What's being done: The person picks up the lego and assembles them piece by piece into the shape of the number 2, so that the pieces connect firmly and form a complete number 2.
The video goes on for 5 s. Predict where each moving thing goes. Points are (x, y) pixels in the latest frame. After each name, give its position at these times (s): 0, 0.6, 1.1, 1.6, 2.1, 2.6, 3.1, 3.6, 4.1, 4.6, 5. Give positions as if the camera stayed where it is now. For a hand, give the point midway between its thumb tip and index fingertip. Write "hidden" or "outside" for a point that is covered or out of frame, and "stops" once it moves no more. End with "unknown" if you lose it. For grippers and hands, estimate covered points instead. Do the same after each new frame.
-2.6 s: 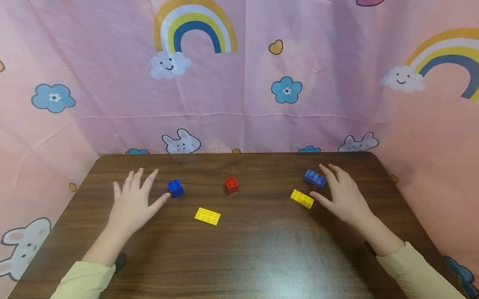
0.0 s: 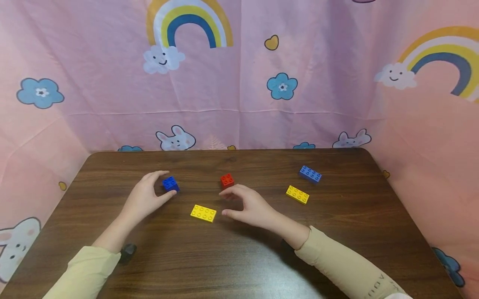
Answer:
dark blue square lego brick: (171, 184) (171, 184) (170, 184) (171, 184) (171, 185) (171, 185) (176, 188) (186, 190) (196, 191) (204, 192) (211, 195)
yellow flat lego plate: (203, 213) (203, 213) (203, 213) (204, 213) (206, 213) (216, 211) (224, 210) (228, 210) stops
left hand: (165, 182) (164, 182) (165, 183) (167, 183) (164, 186) (164, 185) (169, 187) (179, 189) (189, 189) (197, 190) (204, 193)
right hand: (214, 203) (205, 209) (201, 213) (200, 215) (204, 214) (213, 213) (221, 211) (224, 211) stops

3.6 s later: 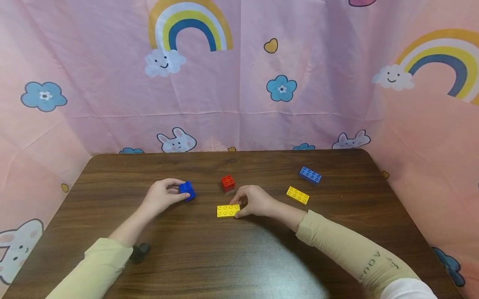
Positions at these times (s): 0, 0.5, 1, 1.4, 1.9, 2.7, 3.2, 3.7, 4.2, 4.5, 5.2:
dark blue square lego brick: (187, 191) (197, 192) (205, 193) (212, 196) (219, 200) (222, 204) stops
left hand: (180, 190) (190, 191) (198, 191) (205, 194) (211, 198) (215, 203) (216, 206) stops

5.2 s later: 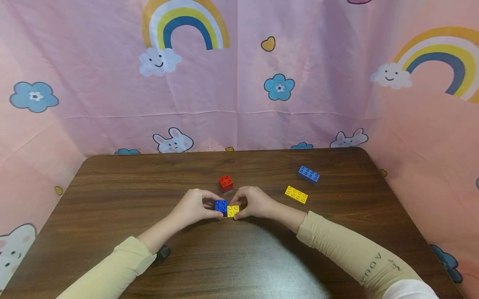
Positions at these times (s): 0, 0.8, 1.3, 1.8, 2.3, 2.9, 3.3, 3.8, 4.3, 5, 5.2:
right hand: (225, 213) (224, 213) (227, 210) (240, 198) (257, 182) (274, 172) (286, 166) (295, 163) (301, 165) (302, 169) (302, 169)

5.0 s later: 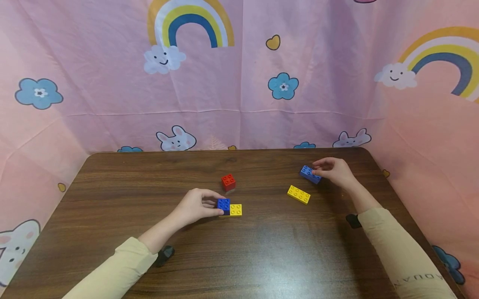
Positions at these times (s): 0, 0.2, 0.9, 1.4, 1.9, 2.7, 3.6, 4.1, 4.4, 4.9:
light blue long lego brick: (311, 174) (310, 175) (310, 173) (309, 174) (310, 174) (310, 173) (309, 171) (302, 170) (298, 171) (292, 173)
right hand: (305, 168) (304, 169) (303, 171) (302, 172) (301, 172) (301, 172) (300, 169) (293, 169) (289, 170) (282, 172)

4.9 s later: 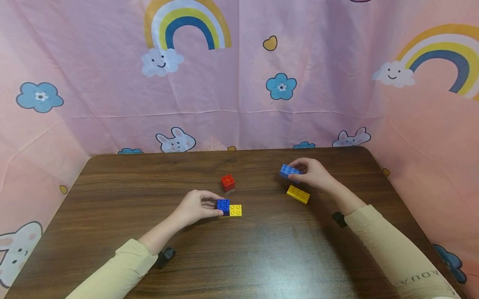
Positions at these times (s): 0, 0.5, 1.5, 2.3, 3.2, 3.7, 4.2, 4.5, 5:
light blue long lego brick: (290, 173) (284, 176) (273, 182) (264, 188) (250, 195) (241, 197) (234, 197) (232, 199) (229, 201)
right hand: (281, 172) (275, 175) (264, 182) (255, 188) (239, 195) (232, 197) (223, 197) (221, 198) (217, 202)

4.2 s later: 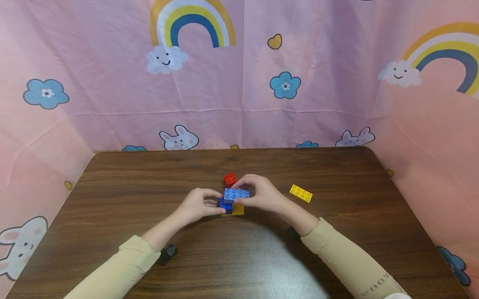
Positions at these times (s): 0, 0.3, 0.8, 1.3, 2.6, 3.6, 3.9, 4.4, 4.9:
light blue long lego brick: (237, 196) (235, 197) (232, 199) stops
right hand: (226, 195) (223, 196) (220, 200) (219, 201) (219, 202) (214, 203) stops

